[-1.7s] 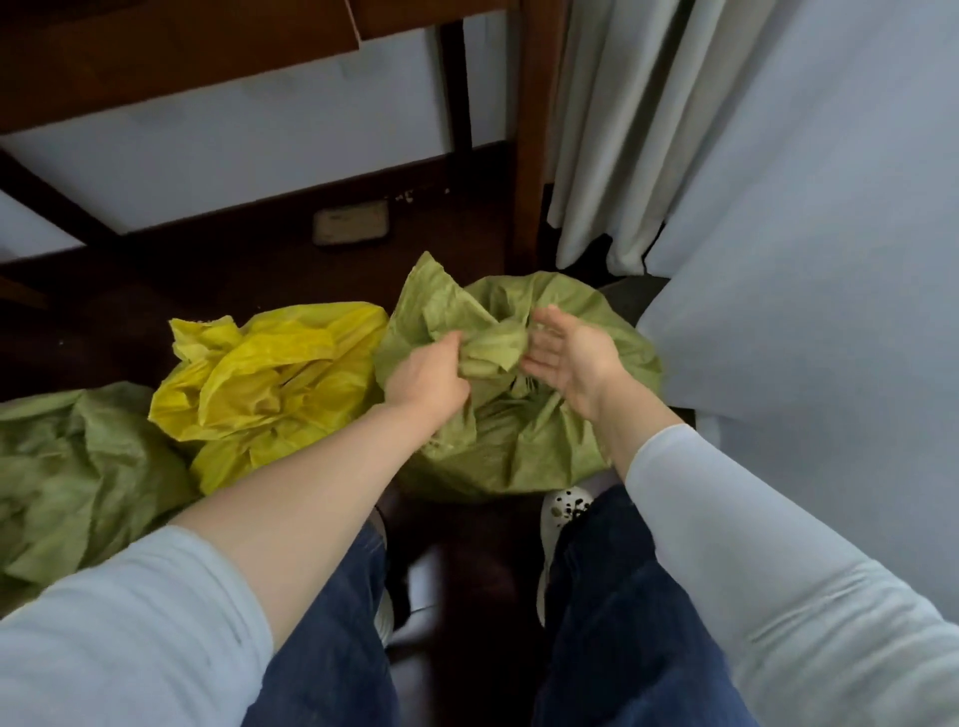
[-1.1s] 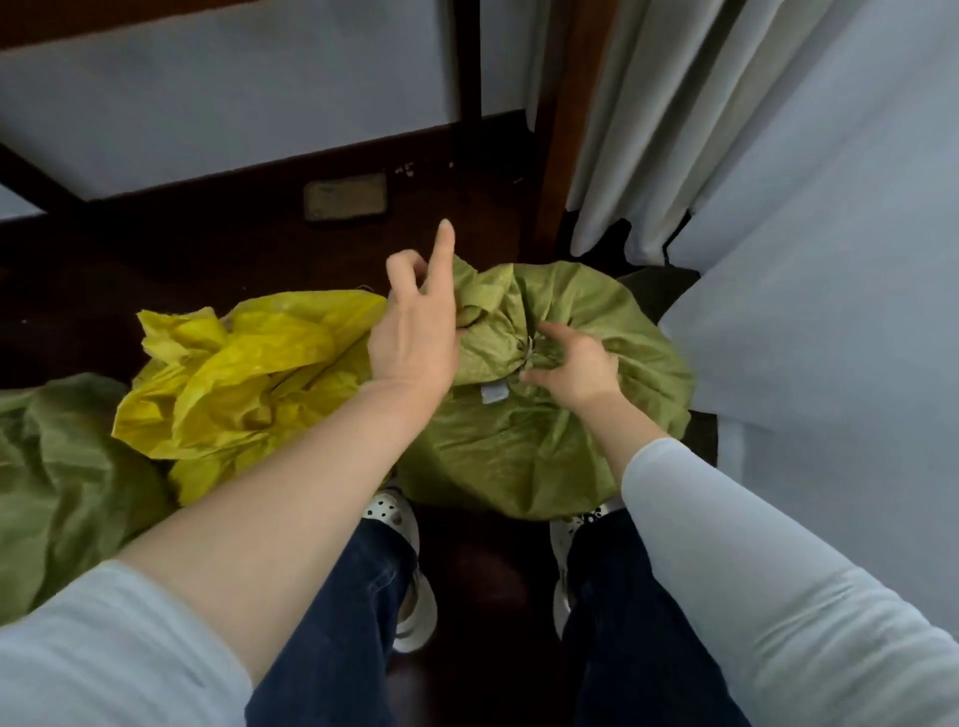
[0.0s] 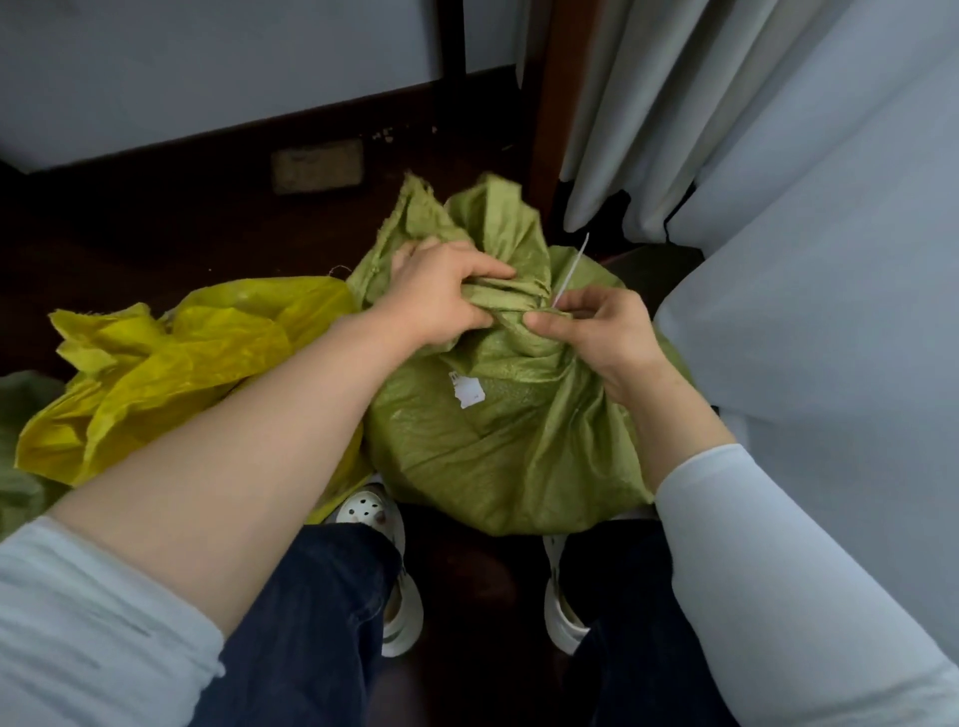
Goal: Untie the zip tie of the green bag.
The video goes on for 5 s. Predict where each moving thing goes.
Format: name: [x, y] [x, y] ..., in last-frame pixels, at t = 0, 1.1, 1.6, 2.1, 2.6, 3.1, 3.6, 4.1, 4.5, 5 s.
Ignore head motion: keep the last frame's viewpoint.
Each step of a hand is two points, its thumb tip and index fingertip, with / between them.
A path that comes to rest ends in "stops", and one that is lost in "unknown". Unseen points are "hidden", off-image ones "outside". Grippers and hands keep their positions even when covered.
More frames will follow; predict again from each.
green woven bag: [517, 382] [512, 382] [509, 374] [498, 370] [500, 377] [500, 375] [499, 374] [496, 374] [506, 383] [504, 375]
white zip tie: [563, 285] [495, 291] [477, 286] [511, 287] [512, 287] [525, 338] [506, 322] [520, 344] [511, 343] [500, 342]
left hand: [500, 309]/[518, 255] [508, 292]/[503, 297] [485, 289]/[490, 293] [523, 321]/[511, 261] [528, 323]/[495, 296] [523, 334]/[491, 298] [515, 323]/[488, 288] [507, 336]/[487, 304] [513, 298]/[534, 249] [497, 350]/[506, 333]
right hand: [520, 318]/[548, 307] [489, 324]/[517, 286] [482, 336]/[508, 309] [528, 323]/[501, 307] [494, 300]/[499, 292] [510, 318]/[513, 308] [504, 317]/[513, 311] [506, 323]/[513, 322] [510, 332]/[517, 339] [501, 343]/[499, 337]

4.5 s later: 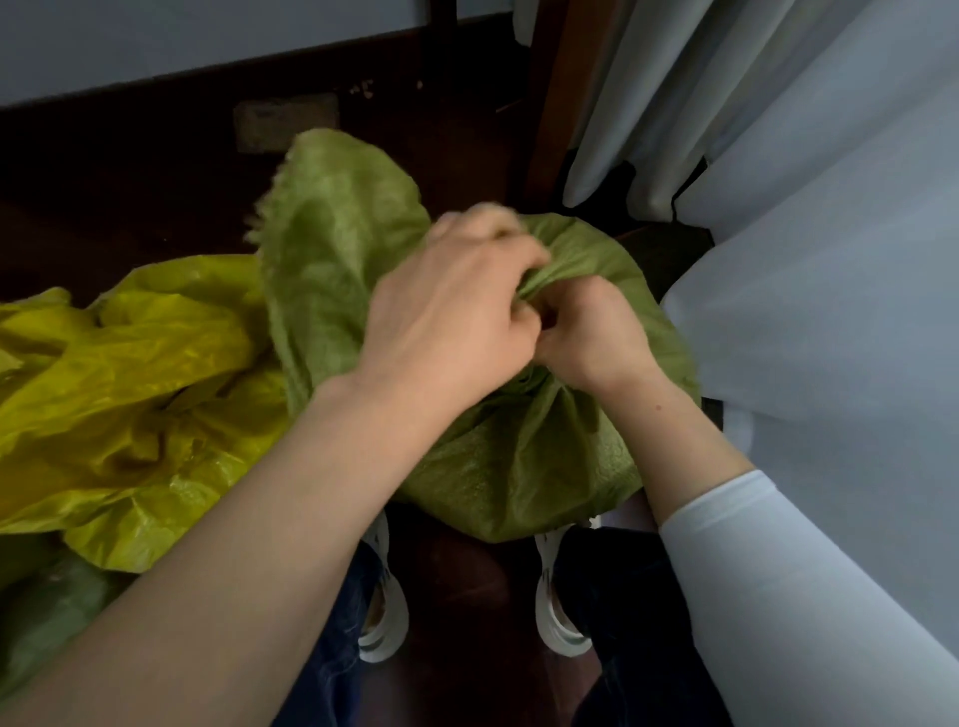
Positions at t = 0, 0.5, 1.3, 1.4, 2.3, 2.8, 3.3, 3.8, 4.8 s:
white zip tie: [517, 343] [503, 340] [509, 339] [505, 332] [513, 330] [502, 315] [500, 310] [502, 307] [510, 291]
left hand: [525, 292]/[551, 232] [499, 349]/[509, 329] [500, 335]/[509, 323] [498, 325]/[500, 316] [508, 327]/[513, 312] [499, 309]/[515, 297] [490, 304]/[508, 294] [493, 296]/[505, 282] [500, 282]/[508, 272]
right hand: [515, 330]/[525, 340] [505, 342]/[502, 333] [520, 330]/[522, 331] [518, 322]/[515, 322] [514, 328]/[517, 330] [506, 314]/[511, 321] [508, 300]/[511, 311] [514, 298]/[518, 299] [517, 283]/[517, 282]

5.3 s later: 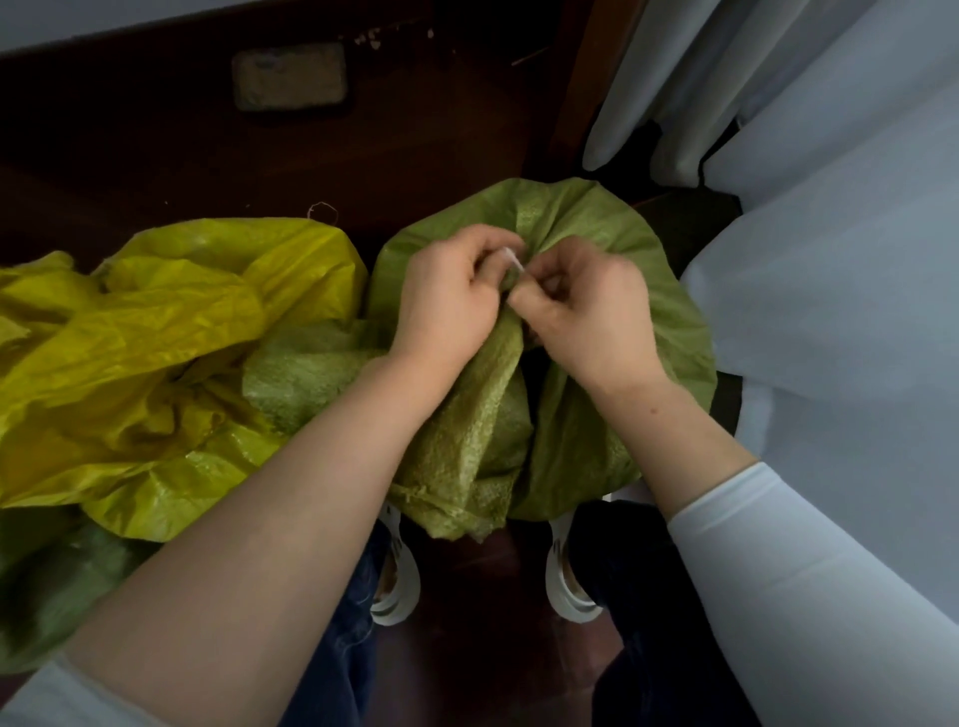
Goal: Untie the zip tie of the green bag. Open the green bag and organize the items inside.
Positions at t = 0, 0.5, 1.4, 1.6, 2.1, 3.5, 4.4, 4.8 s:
green woven bag: [527, 360] [524, 355] [521, 368] [522, 386] [522, 386] [522, 386] [527, 350] [514, 343]
white zip tie: [515, 262] [524, 251] [590, 239] [649, 174] hidden hidden hidden hidden
left hand: [505, 247]/[520, 234] [512, 236]/[521, 234] [552, 290]/[549, 188] [597, 221]/[608, 250] unknown
right hand: [520, 275]/[527, 280] [528, 263]/[526, 271] [618, 205]/[607, 223] [741, 106]/[725, 127] unknown

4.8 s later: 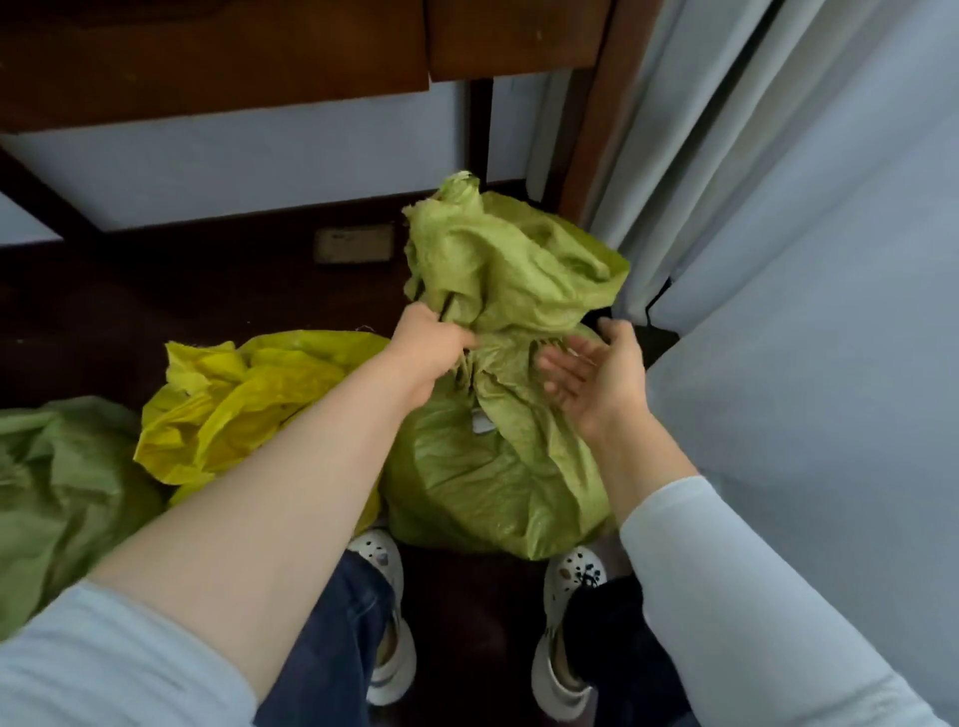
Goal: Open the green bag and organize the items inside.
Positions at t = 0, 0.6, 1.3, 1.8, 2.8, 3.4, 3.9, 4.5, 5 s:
green woven bag: [506, 397] [506, 444] [534, 374] [521, 375] [539, 379] [533, 419] [539, 417] [535, 434] [554, 469]
left hand: [484, 342]/[481, 317] [508, 266]/[546, 307] [393, 275]/[456, 302] [363, 255]/[427, 277] [514, 293]/[503, 323] [406, 332]/[347, 325] [384, 303]/[408, 304] [356, 320]/[373, 331] [562, 332]/[533, 300]
right hand: [592, 321]/[556, 339] [536, 367]/[544, 304] [668, 308]/[630, 296] [663, 262]/[685, 185] [527, 285]/[560, 197] [702, 357]/[692, 330] [517, 351]/[549, 267] [570, 330]/[565, 330] [550, 251]/[534, 294]

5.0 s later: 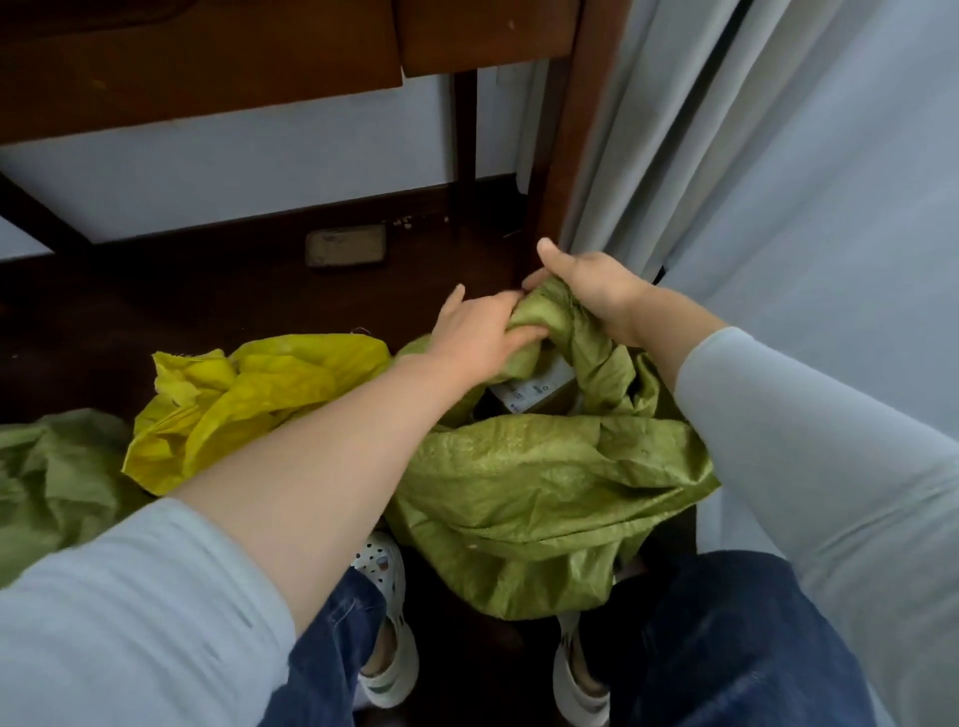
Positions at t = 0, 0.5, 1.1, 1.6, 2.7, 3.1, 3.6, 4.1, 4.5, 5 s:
green woven bag: [547, 465] [533, 437] [514, 429] [520, 409] [495, 414] [506, 425] [494, 427] [549, 459] [533, 473] [515, 466]
left hand: [550, 325]/[520, 294] [448, 293]/[437, 291] [621, 446]/[579, 344] [494, 417]/[506, 432] [441, 415]/[460, 423] [361, 424]/[379, 452] [451, 371]/[367, 308] [464, 345]/[457, 365] [420, 354]/[434, 380] [388, 375]/[370, 370]
right hand: [534, 244]/[521, 288] [641, 394]/[612, 357] [623, 369]/[601, 372] [584, 360]/[577, 419] [552, 376]/[626, 381] [676, 390]/[682, 380] [470, 317]/[454, 287] [494, 258]/[516, 277] [524, 361]/[519, 317] [541, 302]/[559, 294]

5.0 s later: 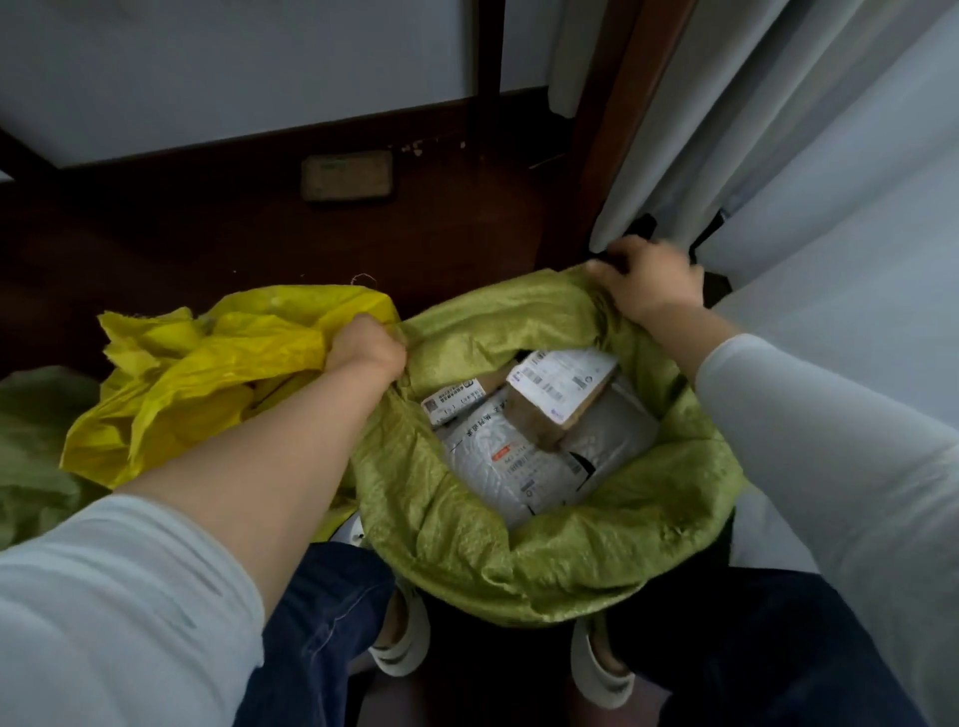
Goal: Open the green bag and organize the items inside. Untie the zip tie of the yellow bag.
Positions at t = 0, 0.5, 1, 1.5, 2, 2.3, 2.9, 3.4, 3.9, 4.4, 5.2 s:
green woven bag: [547, 457] [538, 388] [557, 410] [555, 422] [534, 401] [543, 364] [529, 362] [529, 365] [528, 359] [532, 347] [507, 426]
left hand: [396, 343]/[374, 335] [545, 337]/[506, 269] [617, 353]/[664, 284] [606, 281]/[575, 301] [559, 236]/[525, 228] [507, 372]/[420, 296] [420, 450]/[464, 426] [487, 375]/[376, 365] [455, 357]/[462, 298] [438, 365]/[412, 267] [356, 412]/[323, 337]
right hand: [590, 257]/[610, 245] [595, 336]/[662, 284] [656, 331]/[642, 344] [662, 402]/[713, 377] [675, 353]/[636, 353] [665, 341]/[746, 351] [620, 445]/[590, 422] [552, 373]/[652, 324] [586, 306]/[581, 269] [568, 281]/[564, 251] [464, 378]/[464, 395]

